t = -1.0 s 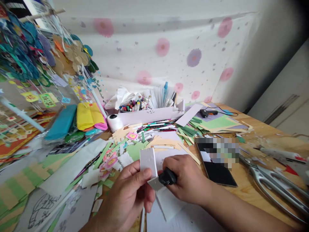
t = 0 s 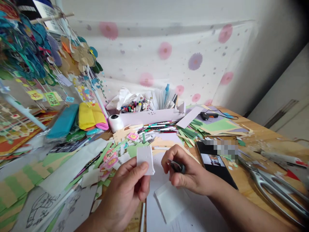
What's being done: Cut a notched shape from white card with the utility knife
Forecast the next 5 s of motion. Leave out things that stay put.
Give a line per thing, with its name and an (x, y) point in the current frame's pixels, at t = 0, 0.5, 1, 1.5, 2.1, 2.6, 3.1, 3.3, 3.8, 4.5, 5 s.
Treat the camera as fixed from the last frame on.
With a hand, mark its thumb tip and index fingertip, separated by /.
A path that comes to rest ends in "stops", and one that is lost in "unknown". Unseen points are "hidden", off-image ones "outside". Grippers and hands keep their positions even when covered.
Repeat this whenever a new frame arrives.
small white card piece: (145, 160) (149, 166) (152, 172) (148, 168) (151, 167) (151, 164) (152, 161) (150, 163) stops
black utility knife: (178, 168) (169, 177) (167, 183) (171, 174) (169, 177) (164, 176) (170, 169) (169, 172) (168, 171) (167, 169) (166, 169)
left hand: (149, 161)/(145, 180) (149, 163)/(143, 182) (156, 170)/(156, 182) (152, 166)/(151, 182) (155, 169)/(148, 199) unknown
right hand: (173, 179)/(172, 165) (159, 189)/(165, 183) (158, 201)/(157, 194) (162, 183)/(165, 179) (165, 179)/(162, 178) (163, 177)/(163, 172) (166, 170)/(165, 169) (162, 174)/(163, 174) (164, 172)/(163, 170) (166, 169)/(164, 167) (164, 170)/(162, 168)

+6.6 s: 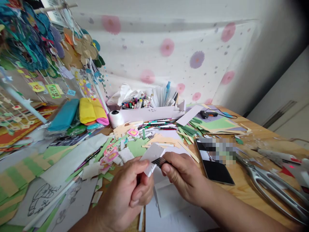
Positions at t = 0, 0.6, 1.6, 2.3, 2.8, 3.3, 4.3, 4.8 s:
small white card piece: (152, 158) (150, 157) (153, 158) (146, 152) (150, 154) (151, 156) (155, 160) (156, 160)
black utility knife: (165, 164) (169, 160) (162, 163) (169, 163) (166, 163) (162, 165) (160, 169) (158, 168)
left hand: (149, 161)/(146, 182) (148, 159)/(145, 181) (152, 162)/(148, 185) (148, 156)/(151, 175) (152, 156)/(155, 177) (152, 161)/(146, 187) (151, 165)/(147, 188) unknown
right hand: (162, 167)/(163, 175) (165, 166)/(165, 173) (160, 167)/(160, 174) (165, 163)/(162, 167) (163, 166)/(162, 172) (161, 169)/(161, 177) (161, 174)/(169, 181) (159, 175)/(166, 180)

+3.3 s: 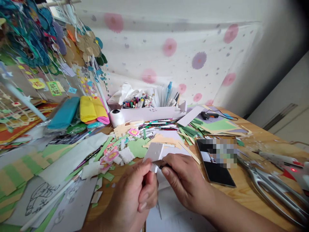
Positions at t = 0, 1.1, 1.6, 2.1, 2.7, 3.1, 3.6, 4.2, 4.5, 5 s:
small white card piece: (154, 156) (157, 160) (157, 161) (158, 161) (147, 153) (150, 157) (150, 158) (148, 156) (150, 159) (151, 161)
black utility knife: (164, 166) (162, 170) (160, 169) (162, 171) (168, 168) (163, 173) (163, 171) (169, 161) (167, 164) (165, 165)
right hand: (163, 170)/(163, 178) (163, 175)/(171, 182) (161, 176)/(168, 181) (163, 178)/(171, 183) (167, 171)/(159, 166) (167, 173)/(156, 169) (168, 169)/(156, 163) (166, 164)/(160, 162) stops

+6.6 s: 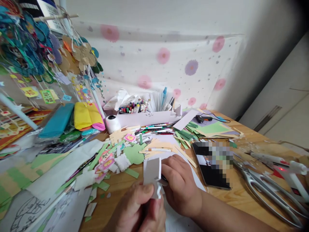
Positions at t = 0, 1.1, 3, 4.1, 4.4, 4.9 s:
small white card piece: hidden (150, 178) hidden hidden (155, 183) (154, 184)
right hand: (163, 177)/(154, 174) (162, 184)/(162, 191) (167, 175)/(160, 174) (161, 175)/(154, 174) (162, 177)/(156, 175) (162, 178)/(155, 177)

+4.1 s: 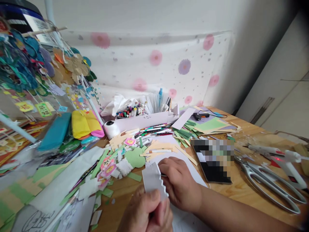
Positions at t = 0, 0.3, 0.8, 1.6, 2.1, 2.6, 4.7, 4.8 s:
small white card piece: hidden (157, 186) (156, 187) (152, 177) (150, 181) (149, 186) hidden (146, 172)
black utility knife: (164, 176) (168, 181) (165, 181) (168, 171) (165, 174) (164, 180) (164, 159) (162, 161)
right hand: (162, 177)/(156, 177) (164, 179)/(158, 178) (164, 181)/(157, 180) (166, 175)/(163, 180) (163, 179)/(161, 183) (162, 185)/(161, 189) (165, 163)/(164, 169) (164, 166)/(161, 170)

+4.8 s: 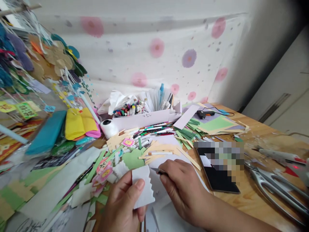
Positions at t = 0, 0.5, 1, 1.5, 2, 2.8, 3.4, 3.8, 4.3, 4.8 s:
small white card piece: (142, 187) (146, 197) (147, 200) (144, 202) (147, 208) (147, 219) (148, 219) (135, 185) (144, 202) (142, 210)
black utility knife: (161, 172) (160, 179) (161, 184) (159, 186) (161, 191) (164, 201) (164, 202) (186, 189) (165, 186) (163, 190)
left hand: (148, 178)/(144, 187) (148, 184)/(149, 192) (148, 188)/(146, 204) (145, 186)/(142, 207) (149, 192)/(147, 199) (150, 198)/(151, 221) (150, 198)/(150, 222) (140, 179)/(134, 206) (149, 188)/(144, 200) (148, 195)/(143, 209)
right hand: (163, 179)/(159, 183) (161, 184)/(155, 184) (163, 188)/(156, 188) (161, 189)/(154, 191) (162, 194)/(154, 195) (163, 202)/(155, 204) (162, 200)/(154, 203) (178, 188)/(169, 188) (165, 191)/(163, 194) (161, 197)/(163, 203)

